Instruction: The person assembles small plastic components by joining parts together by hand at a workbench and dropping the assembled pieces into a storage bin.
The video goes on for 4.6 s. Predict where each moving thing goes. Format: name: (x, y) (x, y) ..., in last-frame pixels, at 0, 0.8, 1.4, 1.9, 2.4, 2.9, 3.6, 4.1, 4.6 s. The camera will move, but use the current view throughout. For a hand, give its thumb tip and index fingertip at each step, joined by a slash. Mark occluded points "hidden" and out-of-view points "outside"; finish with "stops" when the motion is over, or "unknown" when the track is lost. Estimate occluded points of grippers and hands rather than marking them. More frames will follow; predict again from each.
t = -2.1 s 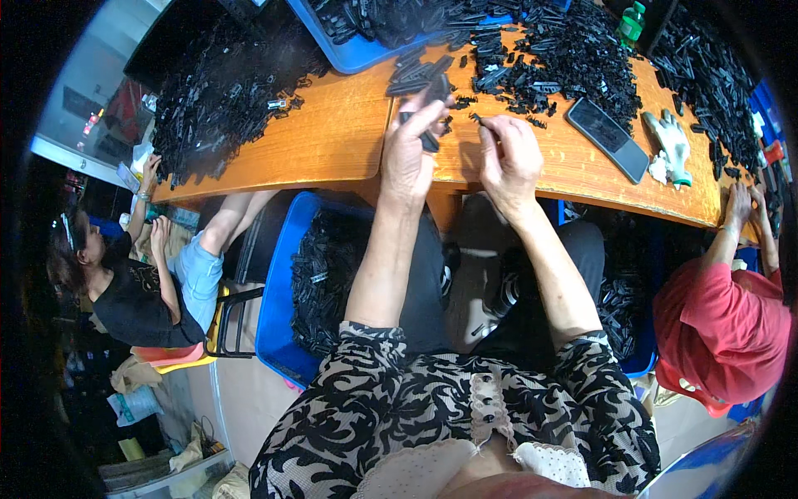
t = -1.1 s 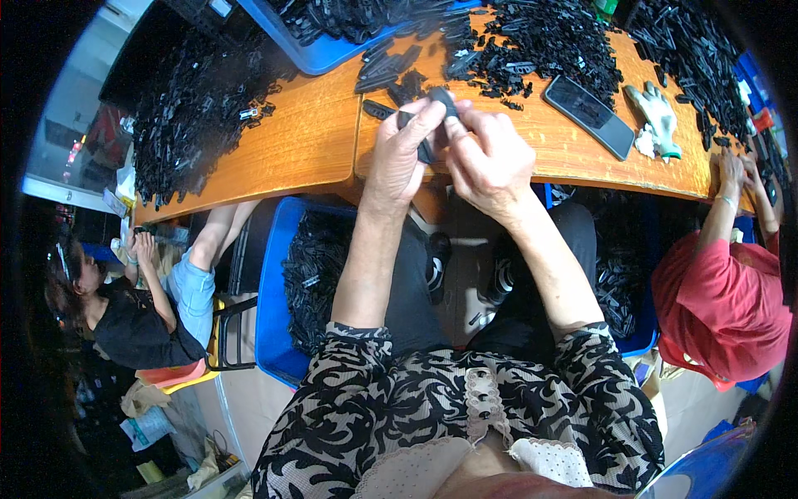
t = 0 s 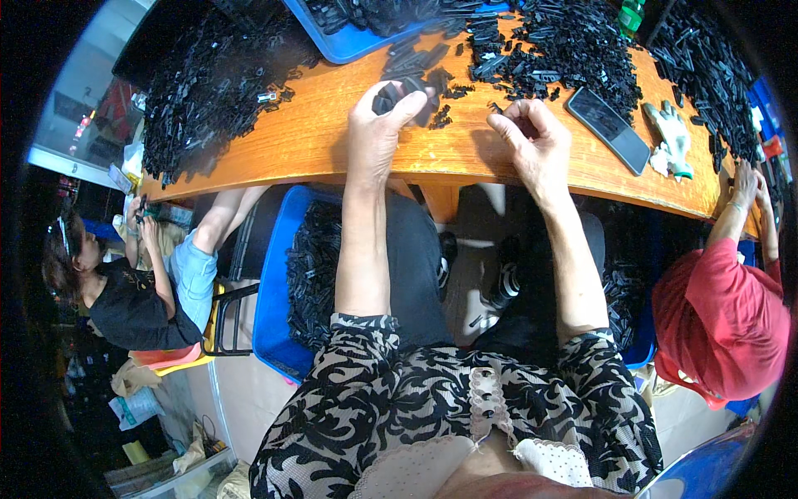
black oblong plastic housing: (383, 102) (449, 136) (438, 122) (446, 128) hidden hidden hidden hidden hidden
black oblong plastic housing: (391, 95) (448, 110) (454, 117) (455, 125) hidden hidden hidden hidden hidden
black oblong plastic housing: (418, 97) (483, 110) (457, 148) (463, 131) hidden hidden hidden hidden hidden
black oblong plastic housing: hidden hidden hidden hidden hidden hidden (480, 109) (490, 109) (473, 136)
left hand: (423, 101)/(415, 93) (471, 110)/(474, 94) (463, 118)/(469, 124) (481, 148)/(479, 135) (321, 201)/(304, 183) (410, 84)/(413, 62) (466, 105)/(483, 89) (479, 110)/(498, 99) (467, 114)/(483, 125)
right hand: (497, 123)/(505, 121) (494, 133)/(498, 123) (489, 154)/(484, 141) (485, 133)/(480, 125) (460, 132)/(456, 114) (474, 136)/(468, 129) (500, 120)/(511, 117) (502, 130)/(508, 119) (501, 145)/(496, 133)

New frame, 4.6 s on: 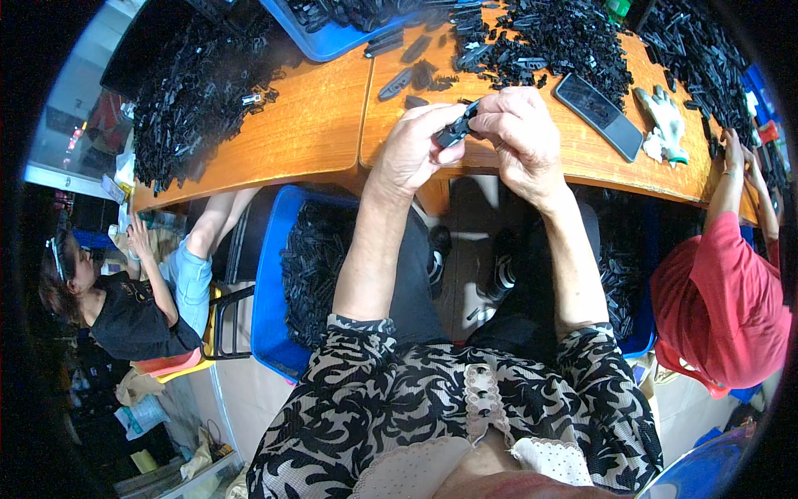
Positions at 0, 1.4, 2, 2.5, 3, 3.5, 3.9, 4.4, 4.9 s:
black oblong plastic housing: (456, 127) (423, 107) (434, 112) (428, 112) (429, 109) (398, 98) (358, 80) (382, 91) (445, 132)
black oblong plastic housing: hidden (441, 101) (473, 104) (467, 103) (449, 133) (430, 102) (367, 67) (392, 86) (449, 98)
black oblong plastic housing: (395, 84) (395, 84) (395, 84) (395, 84) (395, 84) (395, 84) (395, 84) (407, 79) (480, 93)
left hand: (450, 105)/(467, 115) (443, 110)/(424, 103) (457, 109)/(464, 86) (453, 101)/(463, 89) (448, 106)/(458, 118) (431, 89)/(436, 96) (387, 73)/(370, 55) (410, 90)/(401, 81) (462, 108)/(470, 89)
right hand: (485, 135)/(479, 123) (465, 117)/(467, 107) (495, 117)/(492, 99) (495, 121)/(494, 102) (477, 140)/(474, 124) (522, 99)/(513, 83) (493, 112)/(492, 103) (483, 114)/(495, 111) (487, 115)/(497, 104)

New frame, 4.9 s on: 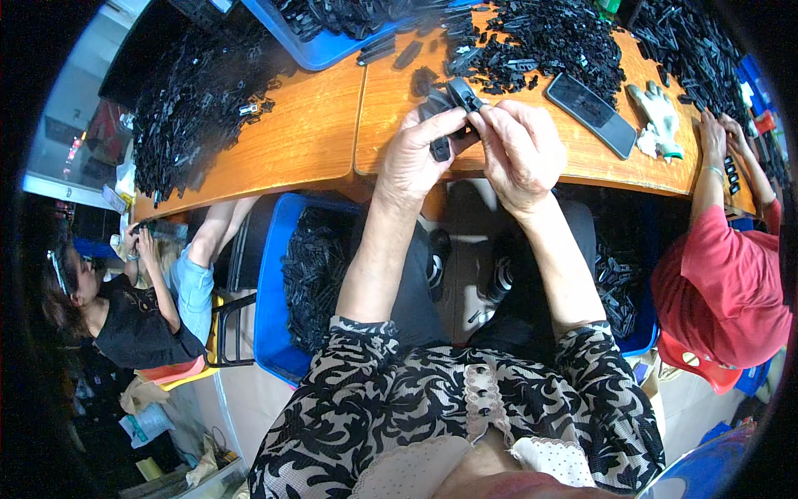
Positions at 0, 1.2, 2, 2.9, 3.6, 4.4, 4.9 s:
black oblong plastic housing: (436, 137) (416, 121) hidden hidden hidden hidden hidden
black oblong plastic housing: (465, 99) (456, 129) hidden hidden hidden hidden hidden
black oblong plastic housing: hidden hidden hidden (411, 76) (444, 103) (456, 104) (390, 94)
left hand: (452, 113)/(460, 93) (457, 125)/(458, 129) (325, 162)/(316, 145) (421, 92)/(395, 71) (439, 102)/(452, 83) (455, 110)/(469, 93) (390, 87)/(402, 92)
right hand: (477, 119)/(486, 108) (474, 130)/(469, 107) (439, 108)/(433, 88) (482, 118)/(481, 109) (479, 119)/(479, 105) (473, 125)/(472, 108) (430, 139)/(412, 109)

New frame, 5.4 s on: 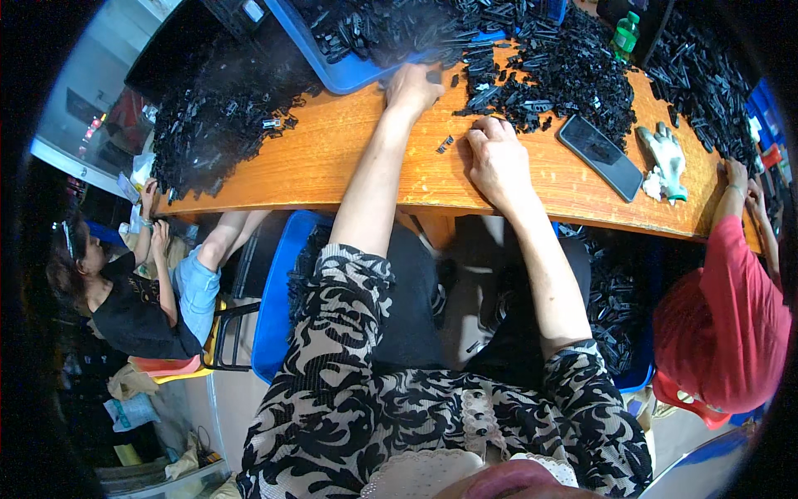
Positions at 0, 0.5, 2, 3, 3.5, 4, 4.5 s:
black oblong plastic housing: (404, 124) (397, 123) (408, 152) (396, 124) (419, 175) stops
black oblong plastic housing: (425, 106) (421, 122) (437, 141) (404, 123) (430, 171) stops
black oblong plastic housing: hidden hidden hidden (419, 116) (451, 153) stops
small black plastic insert: hidden hidden hidden (479, 146) (478, 145) (464, 154) hidden
left hand: (441, 86)/(432, 69) (428, 126)/(421, 106) (433, 138)/(438, 134) (418, 123)/(413, 120) (446, 158)/(452, 136) (448, 162)/(449, 144) (446, 158)/(448, 145)
right hand: (472, 146)/(472, 138) (495, 153)/(502, 148) (453, 182)/(440, 150) (486, 164)/(485, 151) (481, 159)/(493, 157) (472, 169)/(472, 160) (468, 186)/(463, 166)

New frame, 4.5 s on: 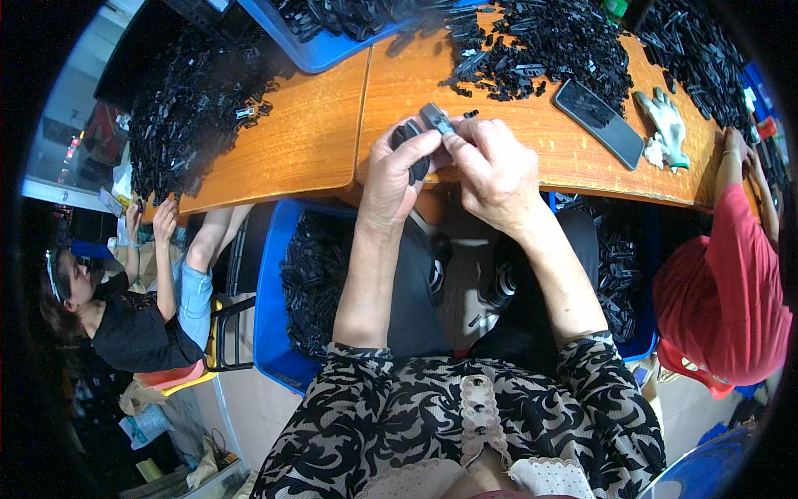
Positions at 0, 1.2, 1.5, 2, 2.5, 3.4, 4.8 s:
small black plastic insert: hidden (464, 121) (463, 121) (477, 120) (484, 120) (480, 121) (497, 122)
left hand: (436, 132)/(436, 118) (458, 14)/outside (466, 18)/(461, 6) (431, 54)/(421, 45) (386, 40)/(382, 36) (401, 90)/(382, 92) (455, 115)/(478, 114)
right hand: (462, 161)/(456, 140) (471, 132)/(472, 123) (480, 142)/(476, 122) (476, 129)/(487, 122) (483, 128)/(493, 124) (483, 123)/(495, 123) (508, 131)/(510, 123)

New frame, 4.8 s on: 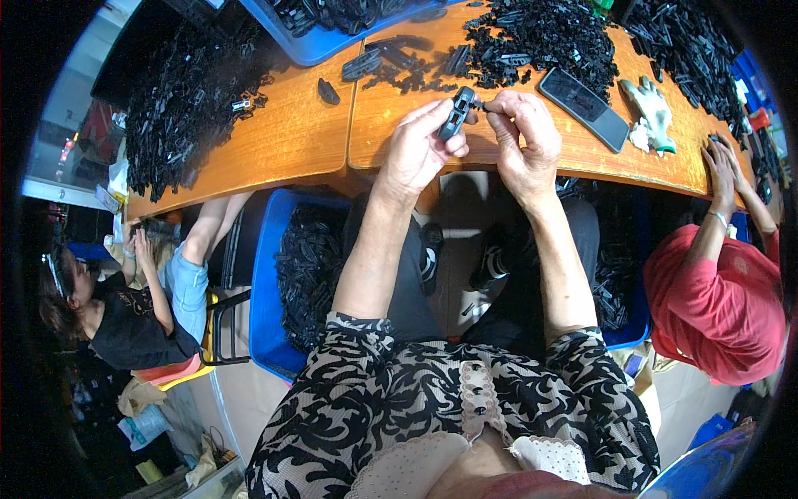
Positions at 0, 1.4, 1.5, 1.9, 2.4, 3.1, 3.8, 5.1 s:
black oblong plastic housing: (328, 91) (328, 91) (323, 88) (366, 91) (430, 94) (435, 101) (437, 103) (391, 101)
black oblong plastic housing: (456, 114) (308, 88) (316, 91) (361, 112) (417, 112) (413, 113) (416, 113) (373, 109)
small black plastic insert: hidden (449, 98) (450, 101) (466, 115) (478, 91) (455, 101) (470, 91) hidden
left hand: (442, 102)/(464, 100) (327, 78)/(300, 89) (342, 84)/(313, 85) (354, 79)/(373, 74) (424, 83)/(443, 80) (420, 91)/(442, 69) (419, 92)/(443, 75) (385, 80)/(396, 74)
right hand: (492, 115)/(492, 107) (450, 106)/(456, 96) (451, 104)/(461, 97) (468, 118)/(477, 113) (480, 99)/(487, 99) (464, 117)/(465, 107) (475, 108)/(482, 101) (436, 129)/(423, 104)

